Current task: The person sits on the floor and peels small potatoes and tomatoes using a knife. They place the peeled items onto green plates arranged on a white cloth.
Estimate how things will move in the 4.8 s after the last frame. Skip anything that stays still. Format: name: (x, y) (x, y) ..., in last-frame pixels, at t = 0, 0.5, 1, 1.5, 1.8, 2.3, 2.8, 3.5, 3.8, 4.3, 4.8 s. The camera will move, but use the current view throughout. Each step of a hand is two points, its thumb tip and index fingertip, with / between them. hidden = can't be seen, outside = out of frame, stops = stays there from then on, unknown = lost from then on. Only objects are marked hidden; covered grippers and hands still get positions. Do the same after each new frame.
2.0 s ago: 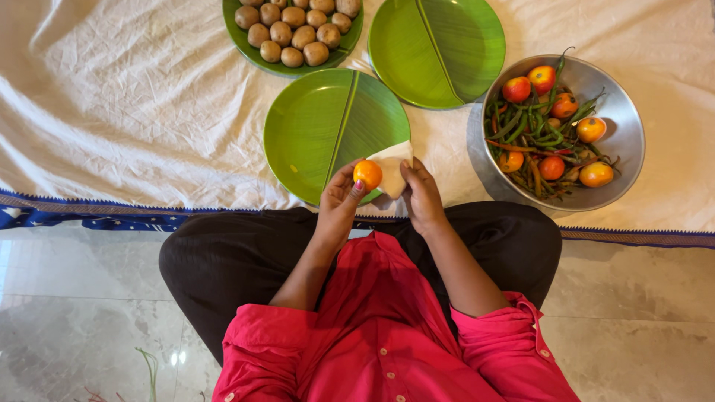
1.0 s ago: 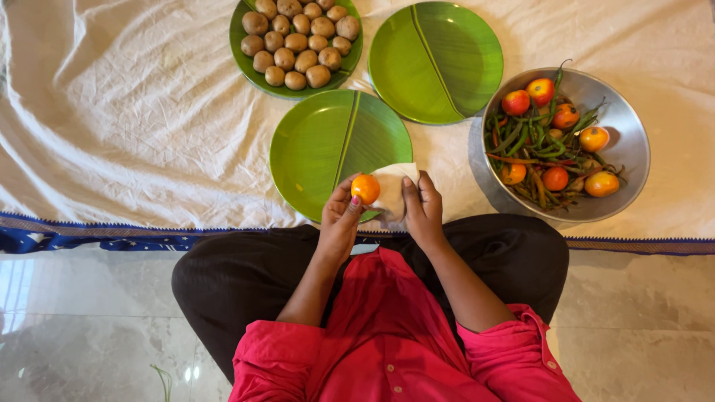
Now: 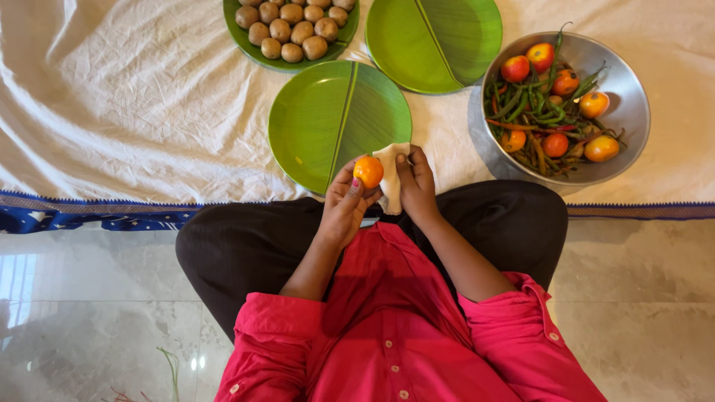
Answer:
small orange tomato: (368, 171) (356, 170) (345, 163) (367, 174) (348, 164) (358, 168) (362, 168) (383, 174) (382, 173) (376, 175) (382, 178)
small white wiping cloth: (391, 174) (382, 176) (374, 162) (384, 155) (397, 155) (390, 148) (387, 158) (392, 159) (390, 158) (380, 169) (388, 170)
left hand: (356, 178)/(366, 157) (344, 178)/(356, 159) (334, 173)/(344, 150) (359, 183)/(362, 156) (339, 173)/(345, 151) (347, 176)/(355, 154) (351, 175)/(359, 154) (384, 187)/(375, 161) (381, 187)/(372, 159) (374, 186)/(369, 160) (373, 192)/(373, 170)
right hand: (400, 155)/(393, 150) (392, 165)/(388, 157) (380, 181)/(383, 148) (384, 177)/(383, 156) (398, 159)/(397, 141) (392, 169)/(386, 142) (381, 168)/(391, 136) (399, 162)/(382, 149) (383, 176)/(381, 149) (380, 178)/(377, 154) (376, 183)/(381, 163)

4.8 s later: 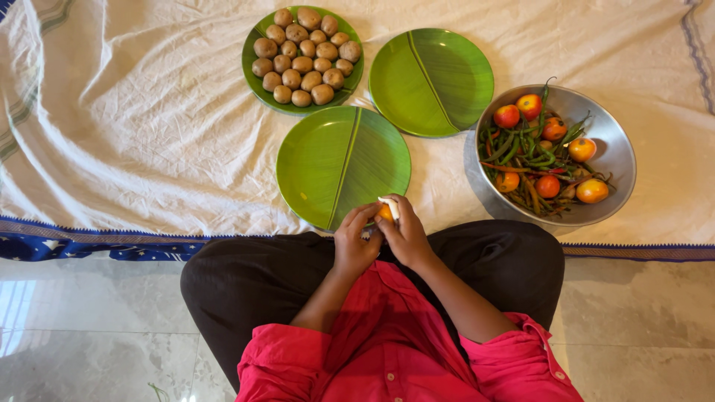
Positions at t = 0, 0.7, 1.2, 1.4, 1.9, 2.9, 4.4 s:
left hand: (377, 227)/(377, 206) (375, 230)/(382, 208) (395, 235)/(386, 211) (399, 233)/(388, 205) (385, 233)/(385, 203) (389, 222)/(370, 198) (384, 222)/(371, 194)
right hand: (380, 218)/(385, 199) (378, 225)/(387, 199) (397, 219)/(385, 217) (398, 212)/(384, 214) (378, 218)/(384, 203) (394, 201)/(377, 198) (389, 201)/(378, 190)

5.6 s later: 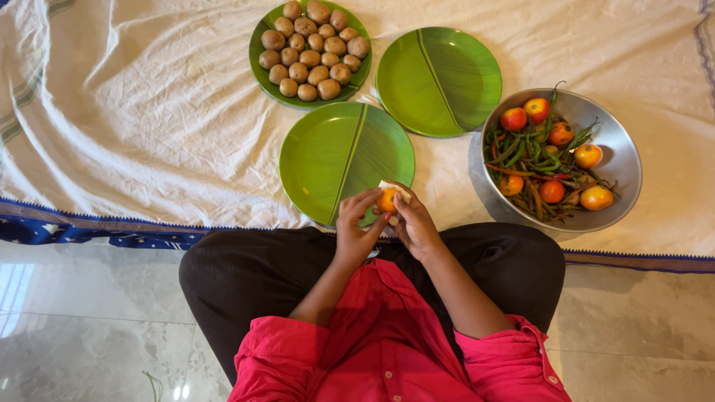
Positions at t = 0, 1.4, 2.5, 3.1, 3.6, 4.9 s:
small orange tomato: (388, 200) (386, 199) (373, 207) (384, 213) stops
small white wiping cloth: (397, 190) (396, 193) (388, 207) (396, 209) stops
left hand: (386, 217)/(379, 193) (379, 215)/(375, 189) (380, 218)/(368, 195) (379, 228)/(376, 211) (379, 230)/(381, 203) (382, 227)/(384, 207)
right hand: (399, 194)/(387, 184) (384, 202)/(384, 182) (382, 212)/(381, 196) (375, 219)/(383, 200) (374, 219)/(383, 199) (388, 211)/(376, 200)

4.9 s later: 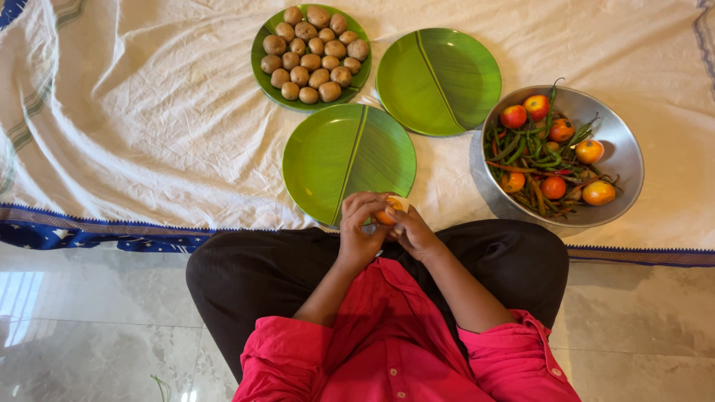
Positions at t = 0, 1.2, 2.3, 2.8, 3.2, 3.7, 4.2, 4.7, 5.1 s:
small orange tomato: (387, 211) (379, 200) (371, 196) (340, 157) (340, 153) (347, 152) stops
small orange tomato: (513, 181) (513, 181) (513, 181) (513, 181) (513, 181) (513, 181) (516, 178) (519, 175) (552, 177)
small white wiping cloth: (399, 203) (394, 200) (402, 199) (441, 183) (472, 173) (456, 180) (399, 205) (393, 214) (385, 223)
left hand: (384, 226)/(386, 205) (384, 211)/(374, 189) (380, 205)/(367, 182) (349, 164)/(337, 149) (352, 156)/(338, 141) (369, 146)/(353, 127) (529, 184)/(532, 178) (513, 173)/(519, 163) (547, 189)/(542, 163)
right hand: (390, 210)/(378, 199) (395, 196)/(385, 191) (406, 188)/(399, 180) (457, 171)/(442, 162) (490, 167)/(476, 153) (452, 178)/(452, 163) (401, 214)/(396, 198) (399, 221)/(392, 207) (391, 228)/(382, 216)

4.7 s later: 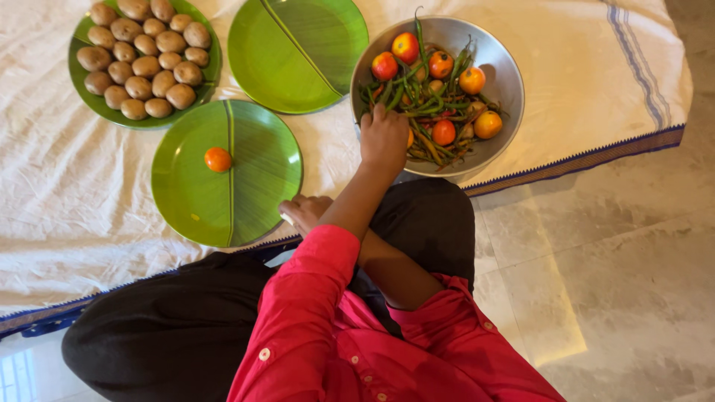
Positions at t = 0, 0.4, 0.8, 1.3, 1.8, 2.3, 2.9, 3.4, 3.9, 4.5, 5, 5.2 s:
small orange tomato: (403, 137) (421, 139) (296, 224) (284, 209) (289, 210) (285, 212) (277, 218) (283, 222) (283, 222) (290, 224) (289, 219) (289, 227)
small white wiping cloth: (287, 218) (280, 232) (291, 225) (306, 217) (298, 195) (290, 195) (291, 208) (292, 211) (297, 207) stops
left hand: (397, 137)/(399, 124) (420, 154)/(409, 126) (282, 239)/(286, 212) (280, 223)/(274, 199) (292, 226)/(273, 203) (294, 230)/(268, 203) (286, 228)/(265, 206) (283, 237)/(267, 217) (288, 241)/(266, 216) (293, 246)/(275, 222) (293, 243)/(276, 215) (288, 245)/(282, 216)
right hand: (297, 223)/(283, 211) (287, 235)/(274, 226) (286, 232)/(272, 222) (299, 197)/(286, 194) (291, 204)/(287, 193) (298, 191)/(284, 196) (278, 210)/(278, 197) (269, 231)/(277, 209) (277, 228)/(275, 210) (285, 232)/(283, 214) (279, 232)/(281, 209) (281, 235)/(291, 204)

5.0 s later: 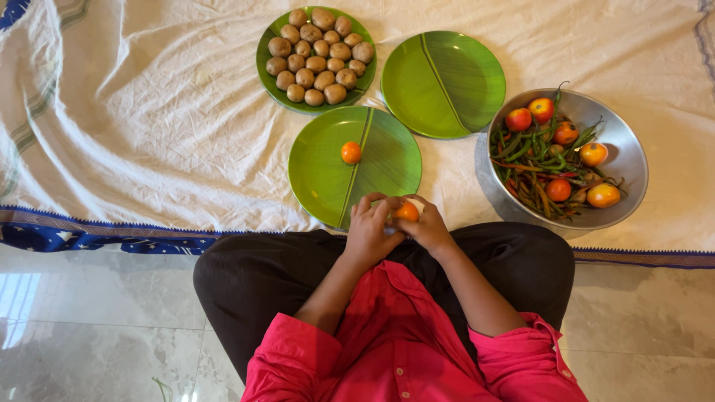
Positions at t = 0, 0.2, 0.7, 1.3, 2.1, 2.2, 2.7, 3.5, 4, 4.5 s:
left hand: (401, 232)/(400, 203) (398, 232)/(408, 204) (405, 236)/(403, 203) (397, 231)/(401, 203) (406, 232)/(398, 200) (399, 232)/(397, 201) (398, 234)/(399, 205) (408, 230)/(395, 197) (408, 231)/(404, 203) (398, 224)/(386, 191)
right hand: (392, 220)/(394, 202) (388, 223)/(403, 200) (396, 227)/(393, 211) (388, 227)/(402, 204) (396, 222)/(391, 210) (391, 223)/(391, 209) (390, 228)/(392, 211) (401, 217)/(392, 212) (408, 205)/(393, 201) (404, 200)/(391, 197)

